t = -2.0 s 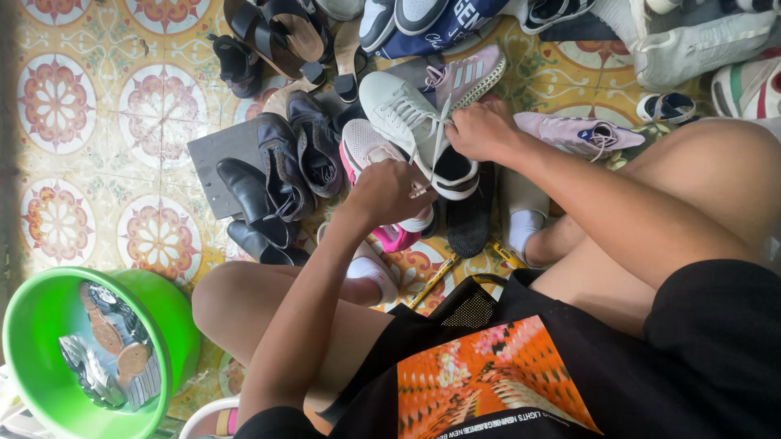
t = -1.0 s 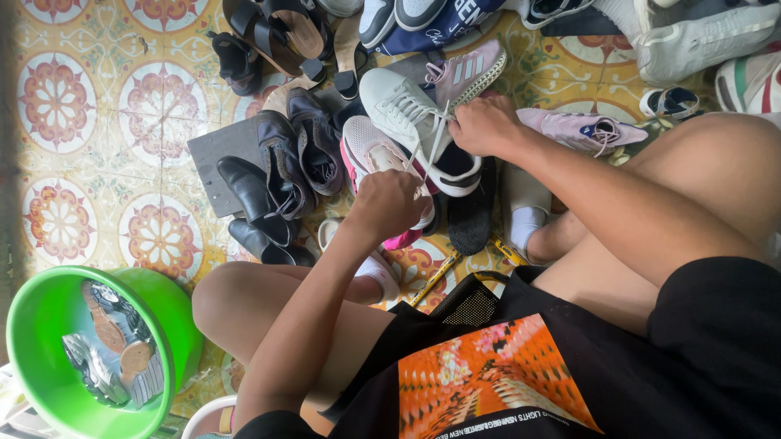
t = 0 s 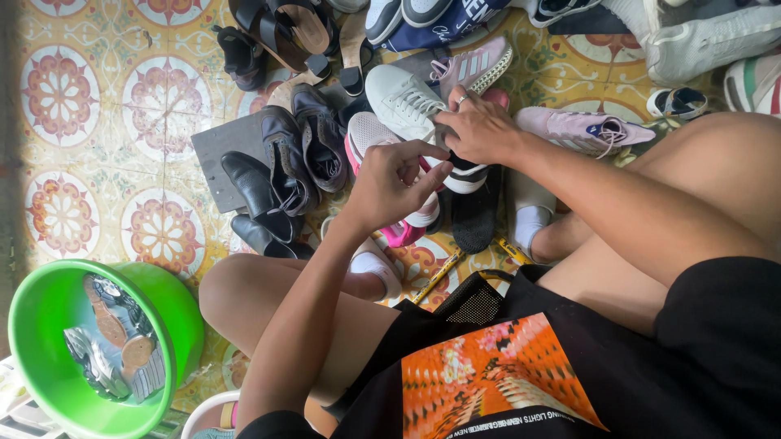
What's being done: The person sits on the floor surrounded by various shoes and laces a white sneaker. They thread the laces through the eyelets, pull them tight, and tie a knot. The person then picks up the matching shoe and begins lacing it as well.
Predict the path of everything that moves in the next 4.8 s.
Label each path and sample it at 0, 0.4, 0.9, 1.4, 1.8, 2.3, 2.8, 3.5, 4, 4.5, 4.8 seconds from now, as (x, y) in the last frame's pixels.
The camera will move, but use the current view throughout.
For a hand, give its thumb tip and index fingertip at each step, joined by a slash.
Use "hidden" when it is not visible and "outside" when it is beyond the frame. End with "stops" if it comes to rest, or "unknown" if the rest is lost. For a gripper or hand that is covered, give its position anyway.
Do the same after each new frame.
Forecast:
white sneaker: (421, 122) (423, 123) (438, 124) (443, 127) (442, 128) (441, 128) (433, 129) (428, 131) (419, 132) stops
white shoelace: (427, 122) (423, 130) (412, 129) (416, 132) (414, 130) (411, 130) (407, 135) (404, 130) (403, 131) (413, 127) (416, 126)
left hand: (444, 169)/(444, 158) (420, 139)/(418, 135) (363, 96)/(367, 105) (359, 94)/(363, 105) (354, 93)/(359, 104) (347, 91)/(353, 100) (319, 87)/(327, 98) (316, 87)/(323, 100) (315, 87)/(322, 99) (310, 84)/(318, 107) (311, 84)/(316, 109)
right hand: (449, 137)/(449, 128) (439, 146)/(448, 140) (445, 164)/(452, 153) (451, 193)/(452, 181) (452, 205)/(449, 188) (446, 202)/(449, 195) (441, 200)/(457, 205) (449, 163)/(452, 174) (452, 147)/(461, 161) (485, 120)/(486, 129) (489, 111)/(487, 114)

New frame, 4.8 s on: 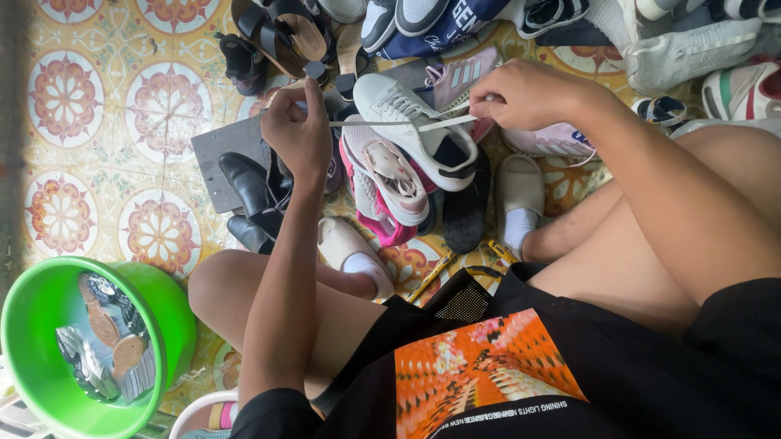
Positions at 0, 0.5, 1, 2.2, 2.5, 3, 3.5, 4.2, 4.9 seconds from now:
white shoelace: (412, 123) (416, 116) (426, 110) (398, 113) (394, 109) (394, 118) (396, 125) (401, 135) (403, 135)
left hand: (310, 79)/(315, 104) (311, 79)/(313, 104) (359, 159)/(350, 158) (391, 138)/(377, 118) (404, 138)/(398, 123) (401, 139)/(397, 130) (404, 138)/(401, 131) (407, 145)/(405, 142) (414, 164)/(407, 156)
right hand: (484, 110)/(483, 114) (517, 55)/(522, 72) (542, 11)/(565, 0) (457, 144)/(466, 143) (458, 146)/(466, 144) (457, 151)/(465, 148) stops

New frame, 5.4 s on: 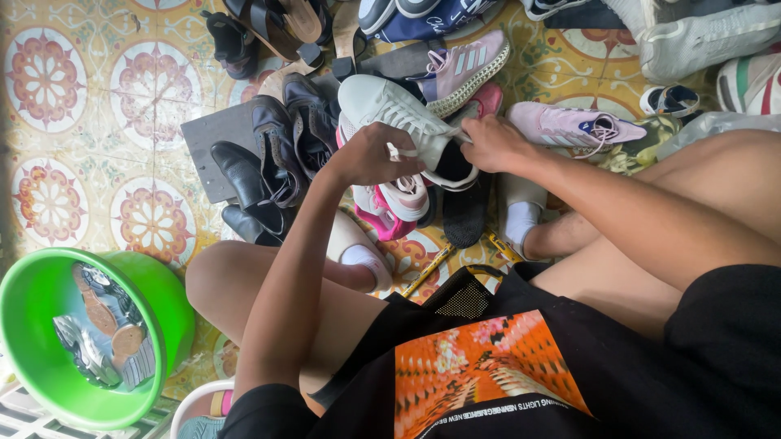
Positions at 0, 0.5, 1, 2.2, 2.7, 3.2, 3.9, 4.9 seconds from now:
white sneaker: (406, 127) (407, 128) (409, 128) (414, 128) (424, 126) (424, 125) (420, 123) (418, 123)
white shoelace: (408, 132) (408, 138) (404, 145) (394, 141) (370, 130) (402, 134) (402, 134) (414, 113)
left hand: (421, 169)/(416, 158) (420, 189)/(415, 172) (408, 193)/(406, 184) (373, 179)/(369, 170) (241, 179)/(275, 169) (297, 109)/(300, 93) (417, 149)/(406, 129) (428, 157)/(406, 142)
right hand: (464, 145)/(474, 140) (466, 146)/(477, 141) (468, 145)/(478, 142) (471, 143)/(482, 140) (480, 144)/(489, 142) (481, 145)/(490, 139) (456, 166)/(473, 161) (437, 144)/(420, 124)

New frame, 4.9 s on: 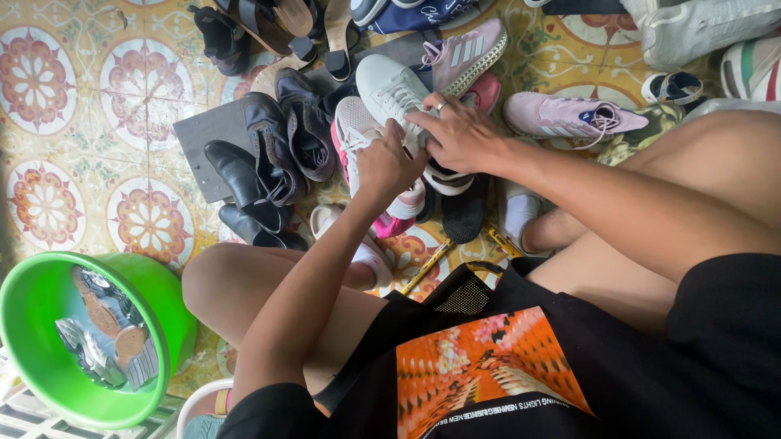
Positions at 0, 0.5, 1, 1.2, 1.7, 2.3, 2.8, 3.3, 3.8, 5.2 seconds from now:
white sneaker: (410, 117) (410, 117) (410, 116) (408, 115) (412, 119) (409, 117) (416, 114) (434, 114) (435, 104) (430, 111)
white shoelace: (404, 107) (414, 127) (415, 134) (411, 129) (426, 76) (402, 96) (413, 112) (433, 122) (430, 112) (415, 144)
left hand: (422, 152)/(399, 137) (428, 150)/(407, 154) (423, 158)/(403, 124) (422, 154)/(402, 121) (414, 158)/(391, 123) (418, 155)/(395, 124) (418, 156)/(396, 124) (421, 160)/(402, 131) (412, 148)/(398, 115) (395, 149)/(374, 117)
right hand: (430, 138)/(412, 119) (433, 136)/(433, 127) (422, 160)/(434, 157) (417, 164)/(434, 160) (477, 21)/(493, 12) (420, 145)/(406, 116) (420, 139)/(419, 119) (434, 145)/(447, 141) (429, 143)/(440, 144) (441, 194)/(440, 180)

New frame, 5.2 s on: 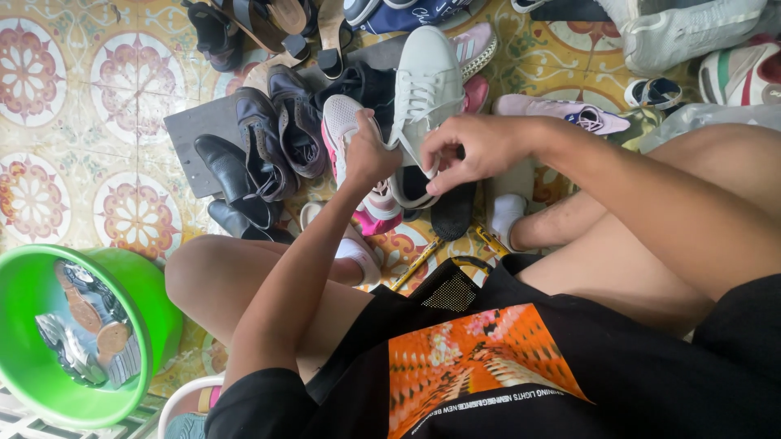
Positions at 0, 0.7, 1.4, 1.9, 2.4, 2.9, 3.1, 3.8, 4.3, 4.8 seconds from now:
white sneaker: (426, 112) (406, 119) (400, 116) (411, 117) (429, 118) (437, 176) (433, 176) (404, 112) stops
white shoelace: (410, 143) (412, 128) (409, 122) (414, 128) (432, 103) (452, 174) (452, 174) (452, 174) (393, 93) (386, 94)
left hand: (390, 149)/(371, 116) (382, 151)/(359, 117) (377, 147)/(361, 116) (383, 151)/(367, 117) (396, 160)/(396, 137) (401, 196)/(405, 177) (405, 190)/(408, 176) (395, 147)/(382, 134) (396, 129)/(395, 103) (392, 122)/(392, 117)
right hand: (435, 191)/(434, 178) (430, 152)/(429, 149) (431, 137)/(424, 143) (444, 152)/(452, 157) (472, 56)/(448, 75) outside (491, 90)/(474, 73) (426, 150)/(452, 146) (432, 152)/(453, 148) (432, 158)/(449, 150)

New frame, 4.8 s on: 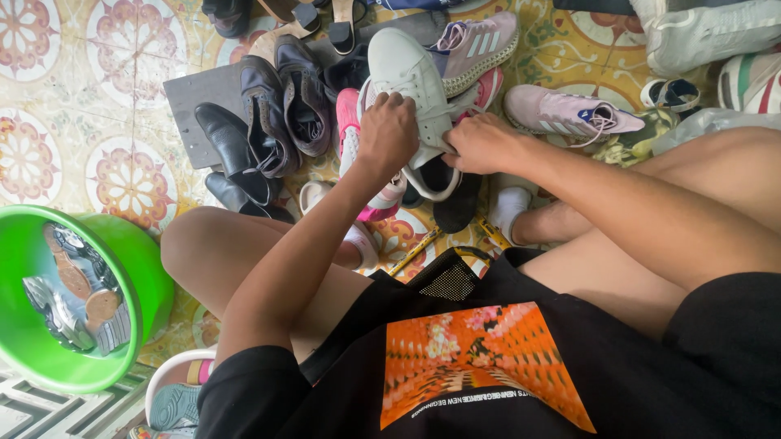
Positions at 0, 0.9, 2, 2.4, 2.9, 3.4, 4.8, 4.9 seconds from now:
white sneaker: (416, 107) (413, 112) (414, 121) (415, 119) (412, 115) (411, 118) (417, 125) (422, 126)
white shoelace: (406, 91) (401, 102) (408, 115) (406, 111) (413, 121) (418, 129) (427, 147) (427, 144)
left hand: (407, 119)/(408, 114) (416, 136)/(412, 123) (417, 150)/(412, 141) (412, 132)/(410, 130) (428, 145)/(416, 127) (425, 149)/(411, 135) (424, 201)/(424, 181) (418, 192)/(412, 183)
right hand: (447, 158)/(464, 151) (449, 160)/(466, 155) (453, 165)/(475, 162) (453, 159)/(480, 159) (454, 143)/(480, 146) (458, 146)/(481, 143) (469, 143)/(488, 141) (470, 141)/(490, 139)

